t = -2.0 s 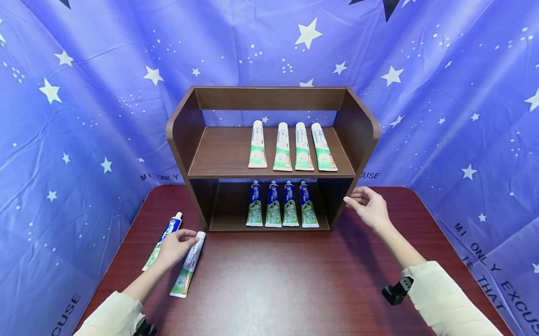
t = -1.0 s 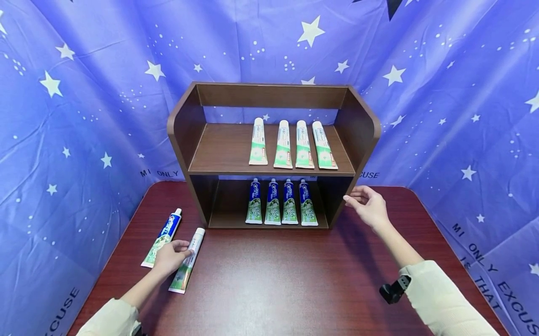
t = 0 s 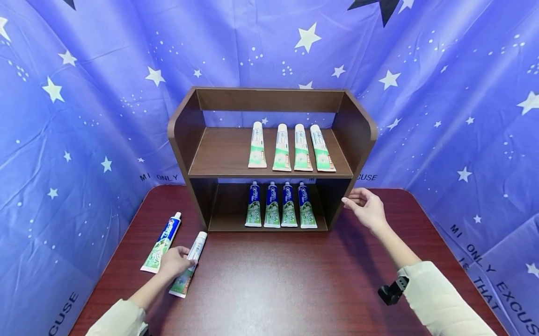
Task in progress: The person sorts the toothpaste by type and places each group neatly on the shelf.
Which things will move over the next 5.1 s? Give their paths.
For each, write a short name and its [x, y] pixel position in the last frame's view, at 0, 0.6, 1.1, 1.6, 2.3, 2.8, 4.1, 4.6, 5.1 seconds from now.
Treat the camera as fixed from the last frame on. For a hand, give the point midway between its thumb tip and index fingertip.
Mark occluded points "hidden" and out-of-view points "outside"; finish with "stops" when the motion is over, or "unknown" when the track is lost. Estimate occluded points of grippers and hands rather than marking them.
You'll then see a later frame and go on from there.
white and green toothpaste tube: [189, 265] [194, 268] [200, 271] [205, 266] [206, 262] [208, 254] [208, 226] [212, 219] [217, 212]
left hand: [194, 262] [199, 265] [208, 267] [214, 264] [213, 257] [216, 250] [217, 219] [221, 212] [227, 206]

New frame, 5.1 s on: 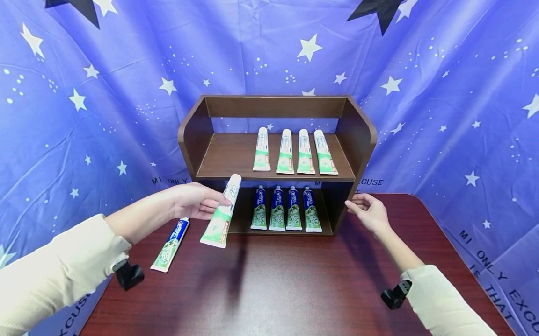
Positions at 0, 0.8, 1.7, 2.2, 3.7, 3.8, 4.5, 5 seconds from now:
white and green toothpaste tube: [222, 212] [241, 171] [241, 149] stops
left hand: [232, 206] [249, 166] [242, 141] [236, 141] [245, 142] [246, 146] [237, 184] [218, 218]

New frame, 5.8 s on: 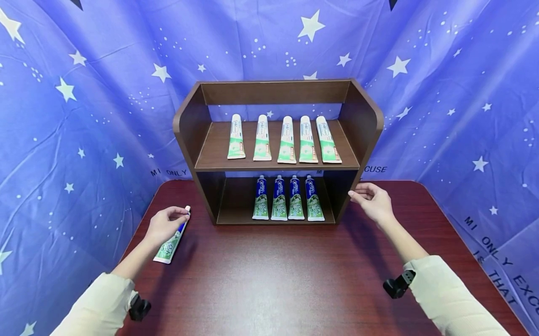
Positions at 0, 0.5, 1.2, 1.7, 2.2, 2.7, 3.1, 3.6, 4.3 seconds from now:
blue and green toothpaste tube: [173, 237] [173, 237] [175, 234] [175, 232] [180, 231] [182, 232] [185, 233] [186, 240] [195, 251]
left hand: [189, 217] [177, 223] [175, 231] [177, 233] [182, 234] [184, 233] [184, 234] [184, 240] [191, 248]

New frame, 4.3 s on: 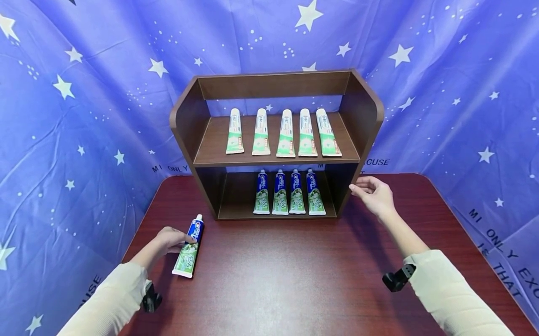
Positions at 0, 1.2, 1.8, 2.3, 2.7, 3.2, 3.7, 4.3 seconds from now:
blue and green toothpaste tube: [190, 247] [212, 252] [226, 244] [234, 234] [237, 224] [239, 212] [244, 206] [245, 196]
left hand: [193, 243] [220, 249] [233, 240] [240, 230] [244, 221] [243, 208] [249, 202] [249, 192]

